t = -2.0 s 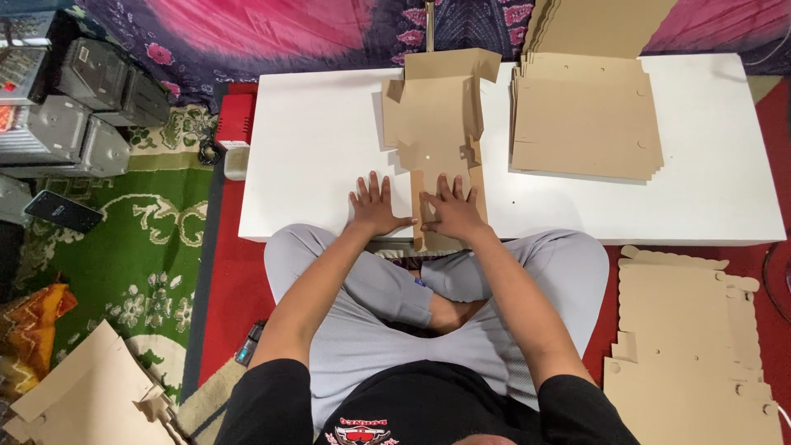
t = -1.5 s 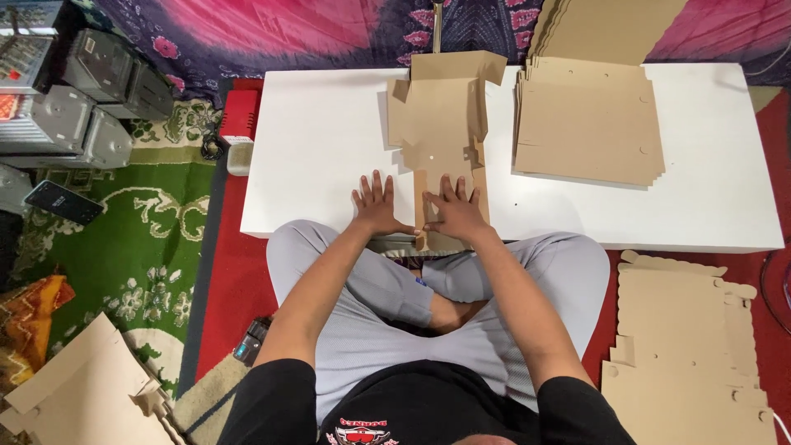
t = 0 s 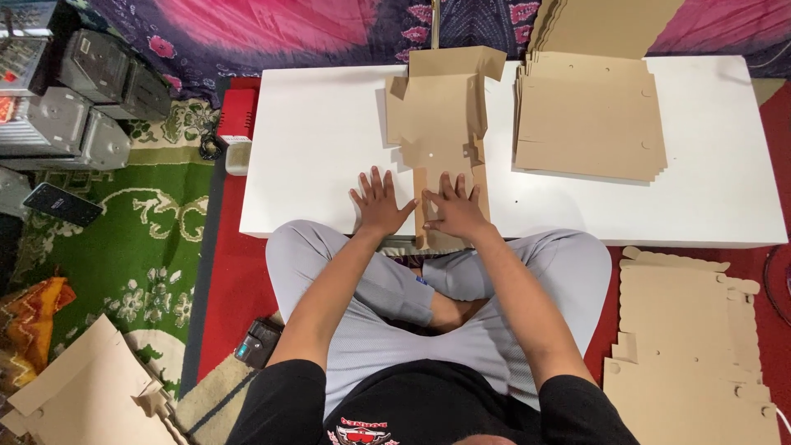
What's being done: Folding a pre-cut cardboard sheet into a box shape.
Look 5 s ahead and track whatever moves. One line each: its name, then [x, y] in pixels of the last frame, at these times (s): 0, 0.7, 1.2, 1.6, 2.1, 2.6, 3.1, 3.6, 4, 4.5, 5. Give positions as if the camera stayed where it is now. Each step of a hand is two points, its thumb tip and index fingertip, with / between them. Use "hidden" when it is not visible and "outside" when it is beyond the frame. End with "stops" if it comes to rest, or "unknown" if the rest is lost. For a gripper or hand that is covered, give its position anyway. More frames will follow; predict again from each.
left hand: [417, 199]/[388, 173] [414, 174]/[385, 157] [412, 163]/[381, 153] [414, 179]/[386, 157] [418, 214]/[391, 173] [420, 233]/[391, 173] [421, 230]/[391, 173] [415, 198]/[390, 172] [420, 207]/[391, 173] [422, 218]/[391, 173] [420, 227]/[391, 173]

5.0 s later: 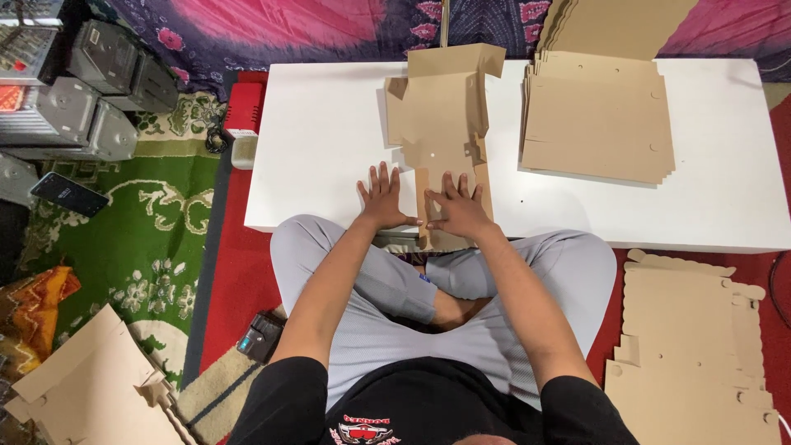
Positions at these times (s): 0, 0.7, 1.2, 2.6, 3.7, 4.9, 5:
left hand: [424, 224]/[396, 170] [424, 229]/[397, 169] [424, 231]/[396, 169] [418, 188]/[391, 159] [422, 201]/[394, 169] [419, 192]/[389, 161] [419, 202]/[390, 163]

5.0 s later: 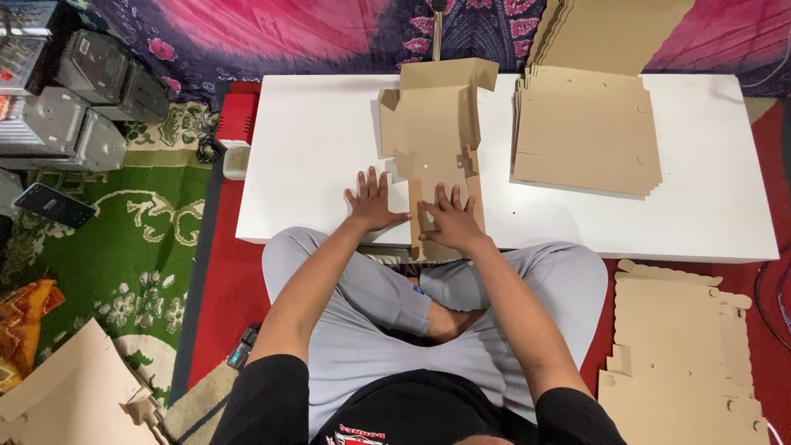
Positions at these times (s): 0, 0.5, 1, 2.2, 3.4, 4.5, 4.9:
left hand: [413, 214]/[384, 175] [416, 237]/[386, 179] [417, 242]/[386, 179] [417, 235]/[387, 180] [409, 199]/[386, 176] [404, 182]/[383, 166] [407, 194]/[384, 167]

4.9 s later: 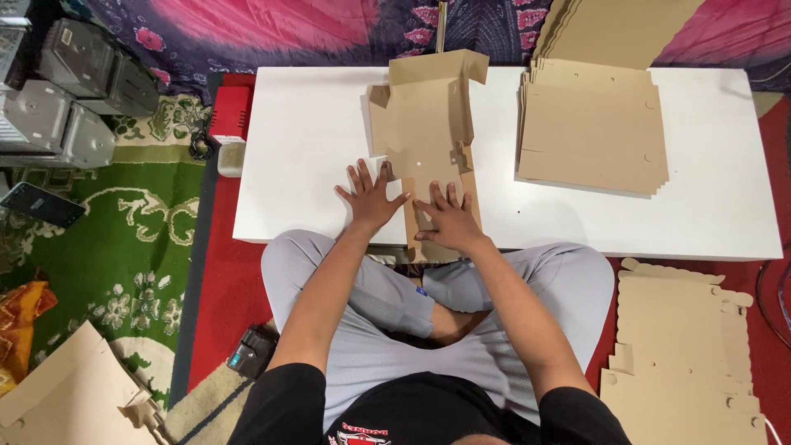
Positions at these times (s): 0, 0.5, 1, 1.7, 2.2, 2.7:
partly folded brown cardboard box blank: [429, 153] [429, 140] stops
left hand: [408, 194]/[383, 166] [408, 195]/[383, 155] [407, 182]/[384, 146] stops
right hand: [413, 237]/[415, 203] [412, 216]/[417, 186] [409, 211]/[409, 192] [408, 219]/[399, 204] [411, 210]/[403, 201] [416, 215]/[396, 204]

